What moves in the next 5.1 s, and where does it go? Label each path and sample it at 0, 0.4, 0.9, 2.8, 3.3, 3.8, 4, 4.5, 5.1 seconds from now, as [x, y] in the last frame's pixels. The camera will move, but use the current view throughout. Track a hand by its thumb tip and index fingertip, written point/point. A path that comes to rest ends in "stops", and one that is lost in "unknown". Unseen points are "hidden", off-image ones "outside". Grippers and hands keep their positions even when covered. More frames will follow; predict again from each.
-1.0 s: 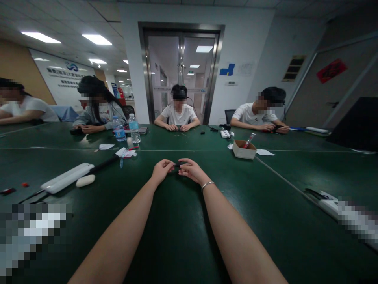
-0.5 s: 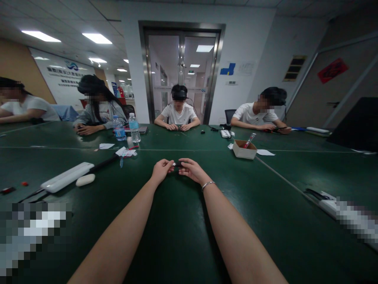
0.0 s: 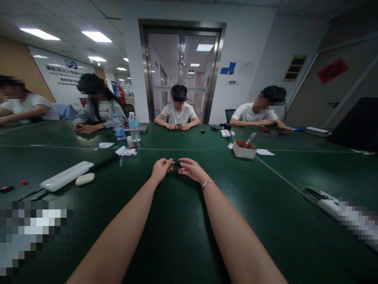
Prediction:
left hand: [173, 159]/[171, 164] [173, 160]/[171, 164] [172, 160]/[170, 166] [106, 183]/[92, 181] unknown
right hand: [180, 164]/[180, 160] [180, 165]/[180, 160] [179, 168]/[179, 162] [174, 170]/[176, 168] [174, 170]/[176, 168] [175, 170]/[176, 168] [175, 170]/[177, 168] [175, 169]/[177, 166] [179, 166]/[179, 162]

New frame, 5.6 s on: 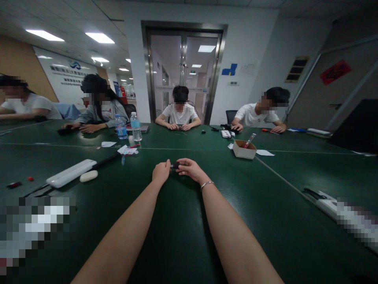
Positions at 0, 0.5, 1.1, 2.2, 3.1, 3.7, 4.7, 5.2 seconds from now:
left hand: [169, 160]/[171, 171] [169, 160]/[171, 171] [172, 160]/[172, 165] [173, 162]/[174, 160] stops

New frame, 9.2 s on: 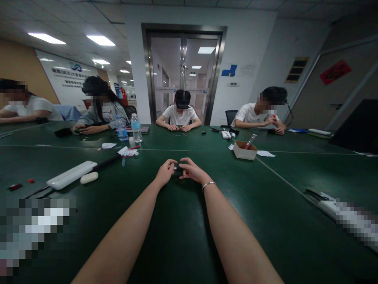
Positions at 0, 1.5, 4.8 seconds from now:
left hand: [174, 164]/[177, 164] [175, 164]/[176, 161] [137, 189]/[140, 175]
right hand: [179, 167]/[181, 162] [178, 169]/[180, 164] [174, 172]/[177, 170]

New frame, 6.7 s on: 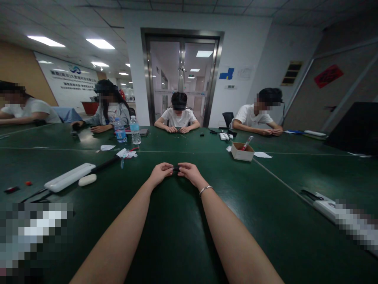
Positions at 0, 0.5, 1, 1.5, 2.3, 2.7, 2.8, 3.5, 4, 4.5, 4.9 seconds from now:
left hand: [175, 170]/[173, 167] [175, 168]/[174, 168] [174, 167]/[173, 169] [174, 166]/[172, 171] [175, 169]/[173, 168] [175, 168]/[172, 169] [175, 167]/[172, 170] [174, 165]/[170, 173] [172, 163]/[169, 175] [176, 168]/[173, 169] [175, 168]/[173, 163]

